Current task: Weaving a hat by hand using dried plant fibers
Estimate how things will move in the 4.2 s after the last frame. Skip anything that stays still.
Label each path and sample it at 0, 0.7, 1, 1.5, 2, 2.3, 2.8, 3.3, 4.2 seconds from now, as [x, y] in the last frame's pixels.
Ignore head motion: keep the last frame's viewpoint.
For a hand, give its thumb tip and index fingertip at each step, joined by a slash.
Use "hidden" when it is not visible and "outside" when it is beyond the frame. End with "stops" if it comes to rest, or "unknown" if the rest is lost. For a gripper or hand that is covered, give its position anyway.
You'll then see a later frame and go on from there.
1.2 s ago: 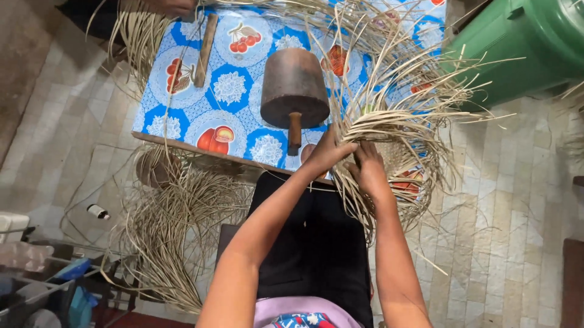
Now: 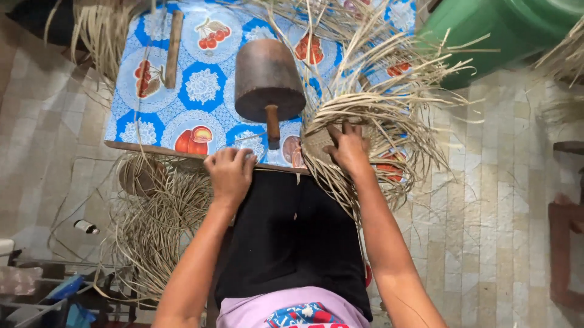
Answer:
partly woven straw hat: [351, 143] [357, 139] [357, 139] [357, 139] [357, 139] [357, 139] [357, 139] [368, 142] [358, 139]
loose dried fiber strand: [248, 138] [233, 174] [240, 188] [79, 252] [197, 246] hidden hidden hidden hidden
left hand: [255, 158]/[251, 152] [233, 181]/[229, 172] [233, 201]/[231, 199] [73, 318]/[80, 311] [198, 270]/[197, 263] [198, 241]/[177, 248] [324, 219]/[333, 215] [338, 152]/[346, 150] [343, 141]/[350, 132]
right hand: [325, 150]/[329, 128] [334, 168]/[332, 163] [302, 192]/[296, 190] [281, 217]/[276, 215] [281, 220]/[276, 216] [244, 265]/[238, 265] outside [303, 213]/[310, 212] [350, 145]/[356, 132]

